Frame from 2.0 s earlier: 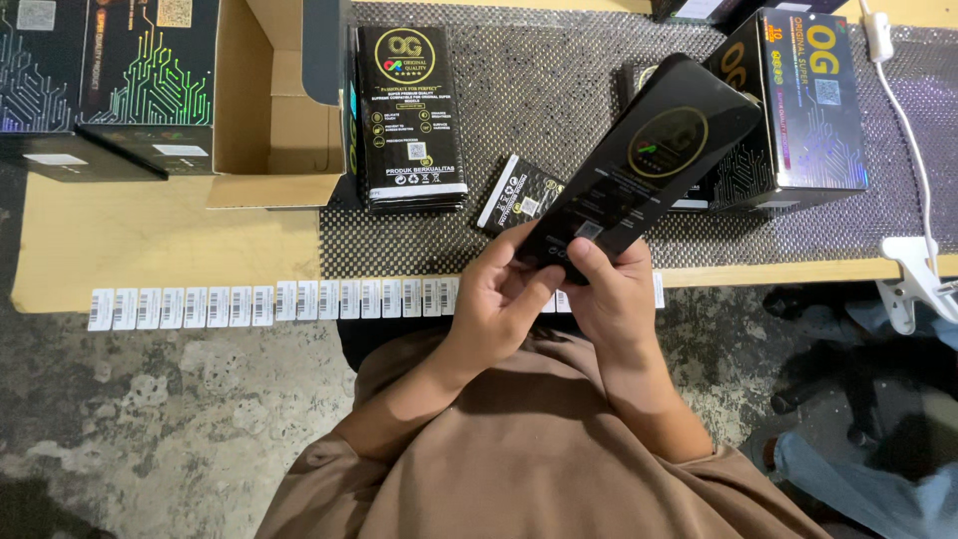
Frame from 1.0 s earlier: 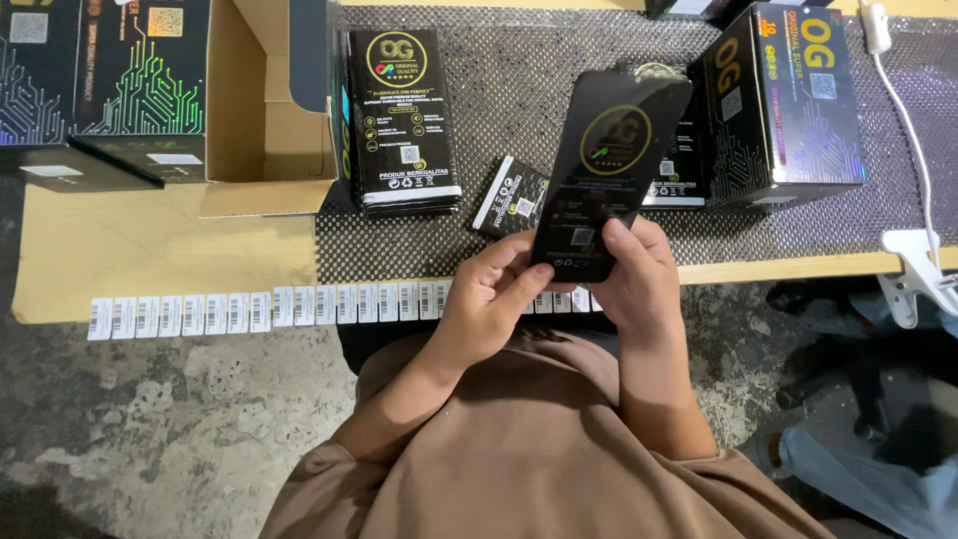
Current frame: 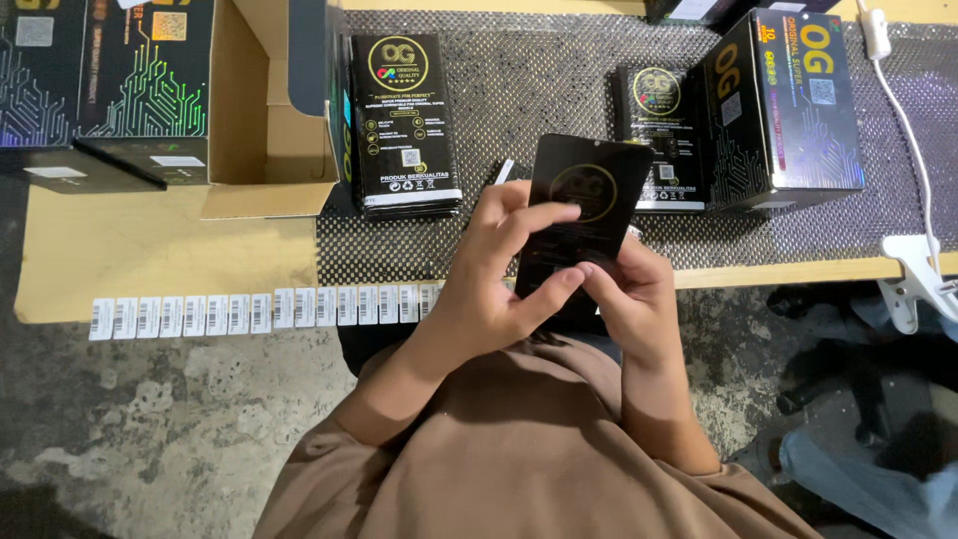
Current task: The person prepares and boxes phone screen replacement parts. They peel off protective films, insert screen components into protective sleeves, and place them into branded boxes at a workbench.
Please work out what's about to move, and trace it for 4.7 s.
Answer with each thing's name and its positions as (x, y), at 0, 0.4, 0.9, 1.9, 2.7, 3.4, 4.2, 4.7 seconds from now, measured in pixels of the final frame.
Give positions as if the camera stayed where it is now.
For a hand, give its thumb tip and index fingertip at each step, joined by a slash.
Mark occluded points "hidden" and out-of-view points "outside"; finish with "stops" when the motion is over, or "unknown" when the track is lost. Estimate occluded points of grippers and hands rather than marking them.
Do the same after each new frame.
phone screen with orange flex cable: (579, 225) (577, 229) (573, 229) (494, 159) (525, 177) (573, 216) (550, 199) (557, 217)
white barcode sticker: (653, 290) (653, 290) (653, 290) (653, 290) (653, 290) (668, 276) (549, 195) (544, 202)
left hand: (576, 274)/(572, 204) (562, 242)/(538, 144) (537, 235)/(492, 135) (499, 265)/(515, 167) (518, 317)/(546, 187) (559, 306)/(583, 243) (534, 283)/(559, 247) (535, 297)/(564, 253)
right hand: (577, 266)/(577, 242) (577, 270)/(576, 245) (582, 265)/(575, 243) (519, 345)/(509, 324) (675, 298)/(657, 314) (649, 278)/(660, 275) (521, 191)/(581, 180) (540, 189)/(667, 151)

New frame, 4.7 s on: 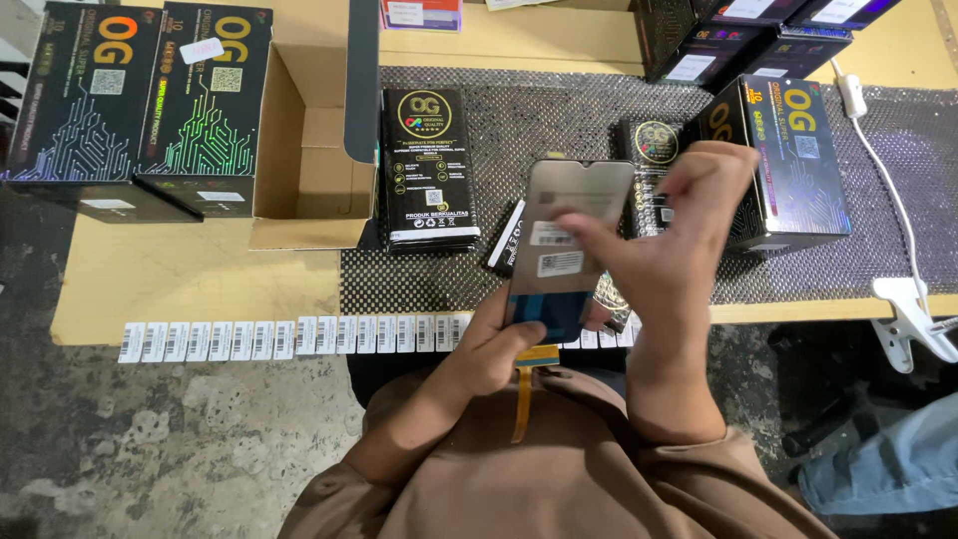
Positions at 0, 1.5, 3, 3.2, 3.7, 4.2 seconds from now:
phone screen with orange flex cable: (564, 250) (669, 249) (708, 284) (680, 282) hidden hidden
black OG bubble sleeve: (509, 247) (556, 254) (618, 305) (612, 301) (610, 283) (656, 197)
left hand: (544, 324)/(571, 283) (603, 325)/(640, 239) (647, 348)/(656, 235) (642, 341)/(646, 233) (654, 322)/(620, 201) (623, 302)/(617, 223)
right hand: (552, 224)/(665, 193) (637, 294)/(646, 262) (690, 317)/(695, 294) (664, 323)/(672, 288) (591, 365)/(630, 287) (685, 249)/(684, 233)

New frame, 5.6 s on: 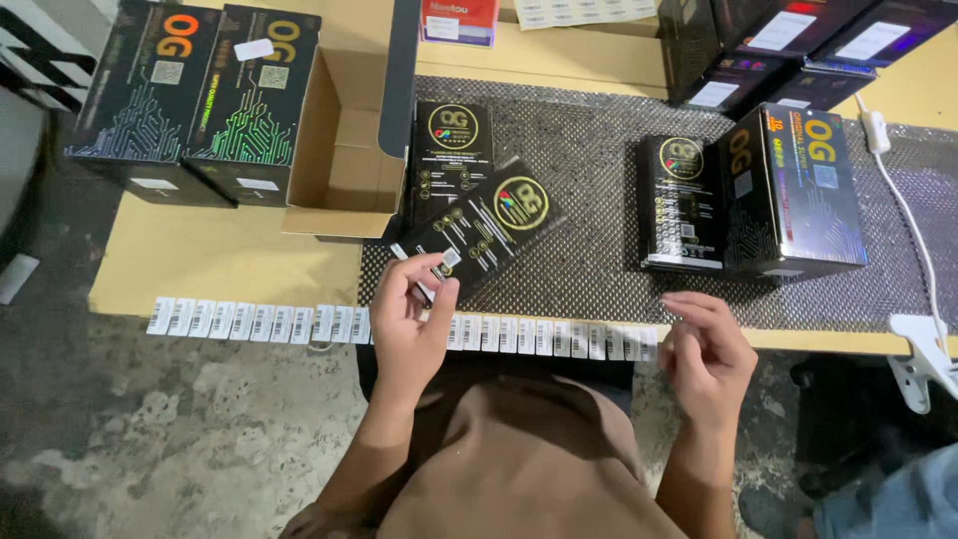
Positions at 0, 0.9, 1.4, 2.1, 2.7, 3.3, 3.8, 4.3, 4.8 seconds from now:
black OG bubble sleeve: (479, 232) (537, 309) (582, 322) (656, 295) (654, 281) stops
phone screen with orange flex cable: hidden hidden (674, 335) (717, 329) (655, 339) (577, 223) (568, 199) stops
left hand: (459, 282)/(445, 260) (512, 352)/(492, 265) (536, 356)/(558, 278) (600, 339)/(594, 263) (587, 313)/(638, 309) (560, 337)/(550, 216) (563, 282)/(555, 181) (570, 258)/(573, 187) (575, 265)/(559, 178)
right hand: (681, 321)/(667, 301) (630, 319)/(623, 311) (665, 352)/(670, 368) (773, 363)/(749, 356) (708, 284)/(710, 327) (628, 263)/(626, 250) (572, 314)/(571, 347) (601, 309)/(595, 357) (583, 313)/(586, 349)

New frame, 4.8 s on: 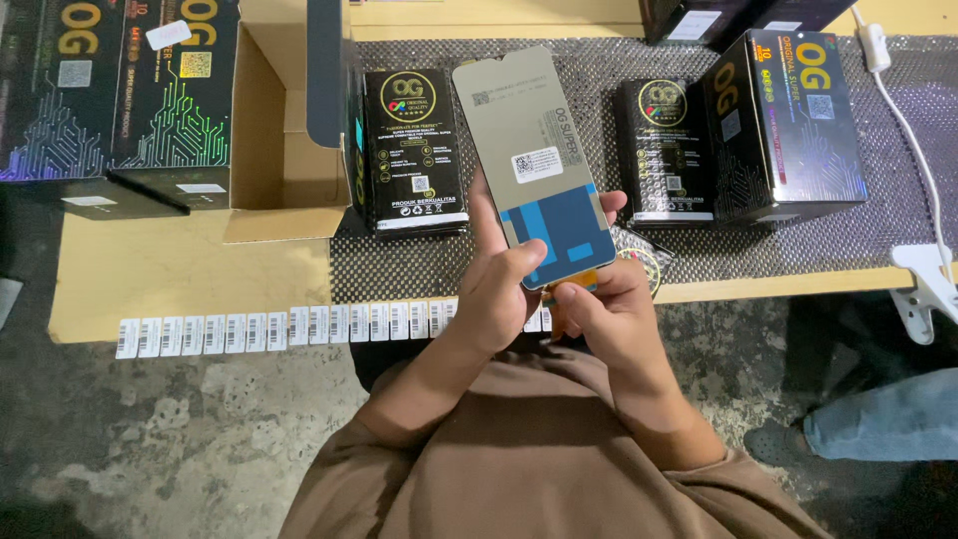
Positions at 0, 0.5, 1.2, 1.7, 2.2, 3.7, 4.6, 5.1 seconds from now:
phone screen with orange flex cable: (533, 168) (529, 162) (483, 138) (522, 170) (538, 181) (566, 178) (561, 247) (568, 185)
clear protective film with OG logo: hidden hidden hidden hidden hidden (566, 178) (561, 247) (550, 241)
left hand: (541, 241)/(517, 144) (534, 234)/(521, 148) (493, 207)/(473, 119) (522, 232)/(514, 159) (535, 256)/(527, 174) (558, 273)/(527, 196) (538, 342)/(546, 331) (537, 304)/(546, 291)
right hand: (560, 287)/(568, 323) (537, 311)/(535, 312) (573, 395)/(556, 393) (571, 375)/(566, 338) (563, 388)/(561, 348) (563, 270)/(580, 199) (633, 167)/(640, 146) (571, 279)/(578, 277)

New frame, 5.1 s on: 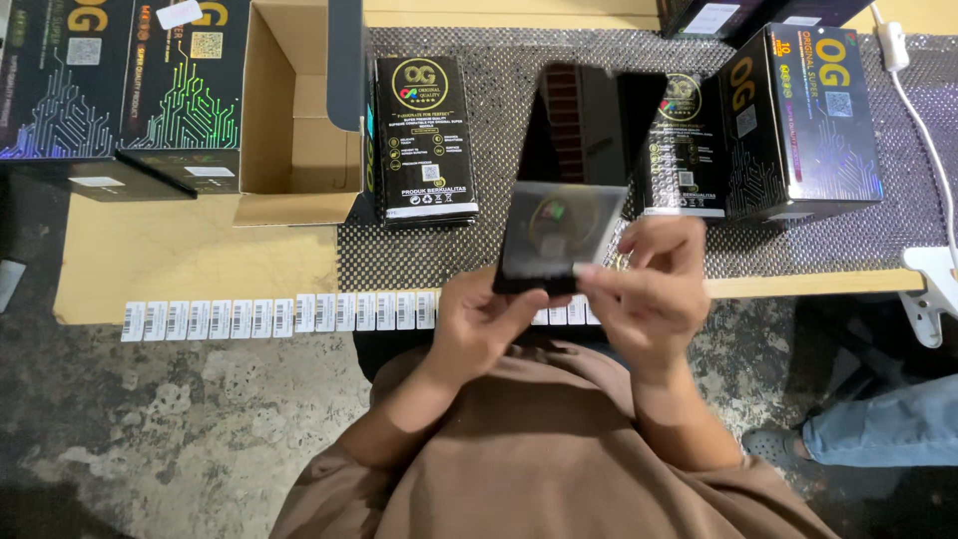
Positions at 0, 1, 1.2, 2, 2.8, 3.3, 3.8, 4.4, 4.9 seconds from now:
phone screen with orange flex cable: (581, 177) (510, 124) (503, 122) (548, 125) (549, 148) (569, 170) (601, 174) (607, 196) (599, 176)
clear protective film with OG logo: (561, 234) (475, 330) (465, 325) (595, 308) (652, 269) (644, 238) (628, 193) (633, 224) (583, 268)
left hand: (546, 297)/(555, 284) (501, 260)/(523, 245) (515, 238)/(529, 230) (533, 248)/(531, 226) (539, 262)/(532, 216) (557, 272)/(552, 237) (571, 294)/(569, 264) (560, 279)/(570, 269) (528, 243)/(555, 257)
right hand: (581, 273)/(589, 270) (459, 425)/(451, 441) (429, 421)/(438, 437) (710, 351)/(713, 338) (792, 244)/(790, 242) (790, 215)/(788, 222) (748, 145)/(754, 157) (739, 158)/(738, 144) (665, 407)/(675, 419)

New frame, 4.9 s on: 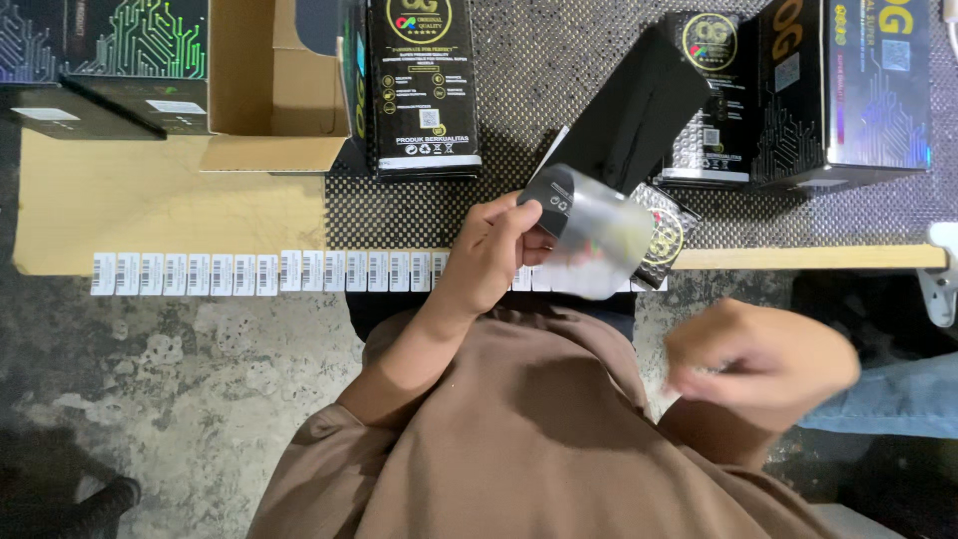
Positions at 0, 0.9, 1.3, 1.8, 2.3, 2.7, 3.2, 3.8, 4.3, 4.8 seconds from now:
phone screen with orange flex cable: (621, 132) (646, 155) (624, 129) (652, 141) (655, 153) (652, 149) (650, 165) (640, 157) (580, 134) (528, 127)
clear protective film with OG logo: (596, 235) (647, 153) (628, 119) (653, 135) (655, 153) (652, 149) (650, 165) (640, 157) hidden hidden
left hand: (538, 205)/(565, 221) (576, 236)/(606, 261) (559, 238)/(598, 226) (578, 254)/(597, 229) (561, 227)/(589, 218) (570, 234)/(604, 211) (568, 245)/(601, 222) (565, 238)/(584, 201) (552, 233)/(564, 151) (525, 279)/(530, 152)
right hand: (676, 388)/(683, 398) (713, 203)/(705, 103) (666, 203)/(650, 187) (603, 217)/(612, 203) (595, 229)/(607, 223) (632, 200)/(635, 192) (678, 195)/(661, 232) (632, 212)/(625, 188) (581, 243)/(586, 170) (592, 338)/(573, 331)

